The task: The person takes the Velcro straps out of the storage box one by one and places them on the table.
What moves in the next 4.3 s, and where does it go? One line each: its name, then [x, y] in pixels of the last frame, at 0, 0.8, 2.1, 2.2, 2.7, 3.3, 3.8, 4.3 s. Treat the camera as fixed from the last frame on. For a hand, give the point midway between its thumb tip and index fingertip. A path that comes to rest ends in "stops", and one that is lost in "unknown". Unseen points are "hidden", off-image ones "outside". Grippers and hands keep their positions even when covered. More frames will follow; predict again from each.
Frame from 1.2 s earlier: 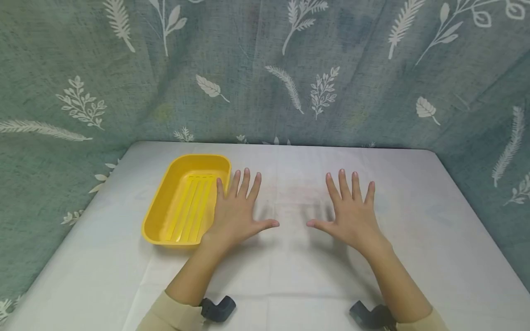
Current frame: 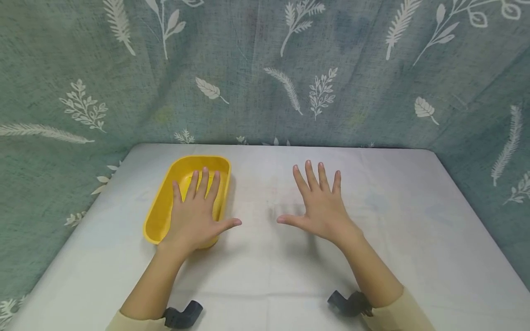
yellow plastic storage box: [190, 202] [190, 202] [190, 202] [190, 201] [189, 202] [199, 201] [206, 203] [213, 203]
left hand: [220, 196] [172, 192] [147, 203] [147, 204] [150, 206] [160, 205] [168, 206] [175, 207]

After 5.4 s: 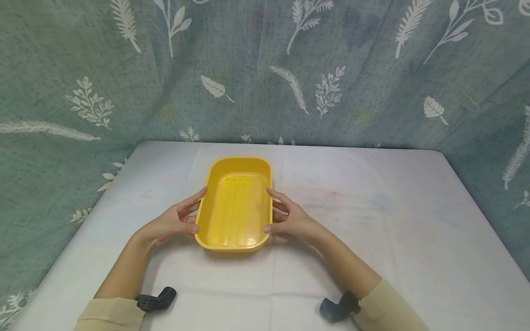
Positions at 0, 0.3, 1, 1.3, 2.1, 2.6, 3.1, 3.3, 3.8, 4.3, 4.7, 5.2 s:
yellow plastic storage box: [235, 205] [241, 205] [254, 207] [263, 208] [278, 211] [289, 213] [294, 215] stops
left hand: [196, 208] [202, 208] [214, 211] [223, 210] [237, 214] [248, 215] [252, 218] [252, 217] stops
right hand: [255, 208] [261, 209] [274, 213] [283, 215] [299, 218] [311, 220] [316, 222] [317, 222] [325, 219] [318, 204] [297, 192] [273, 177]

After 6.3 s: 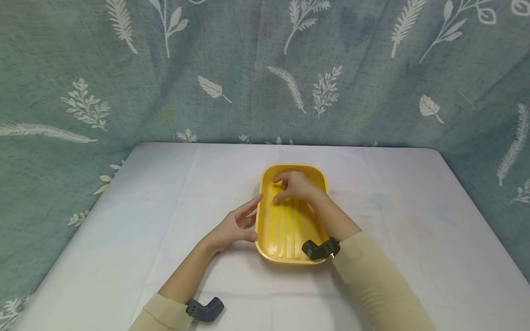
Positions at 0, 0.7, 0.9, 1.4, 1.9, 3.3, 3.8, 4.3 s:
yellow Velcro strap: [275, 219] [274, 218] [272, 213] [275, 202] [275, 196] [282, 187] [298, 182] [319, 174]
right hand: [264, 190] [263, 196] [262, 191] [262, 173] [265, 168] [272, 154] [289, 150] [310, 149]

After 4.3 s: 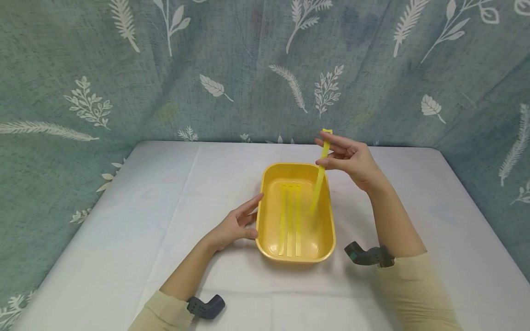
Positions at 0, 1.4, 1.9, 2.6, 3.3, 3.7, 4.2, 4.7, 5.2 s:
yellow Velcro strap: [320, 173] [361, 207] [358, 222] [349, 223] stops
right hand: [311, 148] [351, 186] [342, 201] [334, 202] [334, 202] [334, 206] [335, 200] [330, 195] [323, 183]

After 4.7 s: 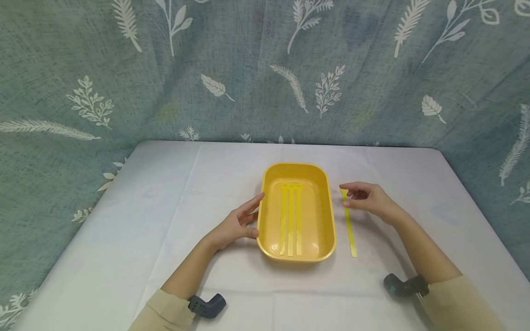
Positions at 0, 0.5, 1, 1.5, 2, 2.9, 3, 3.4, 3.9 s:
right hand: [331, 195] [324, 183] [314, 173] [293, 167] [280, 167] [272, 188] [272, 190] [273, 194] [267, 192]

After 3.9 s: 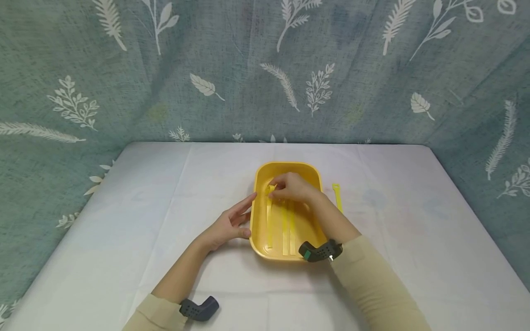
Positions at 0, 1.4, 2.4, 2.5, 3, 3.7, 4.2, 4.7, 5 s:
yellow Velcro strap: [269, 215] [281, 181] [316, 175] [321, 176] [343, 183] [363, 207] [361, 216] [357, 217] [355, 218]
right hand: [259, 192] [266, 159] [301, 153] [307, 153] [330, 162] [348, 186] [344, 197] [342, 201] [340, 201]

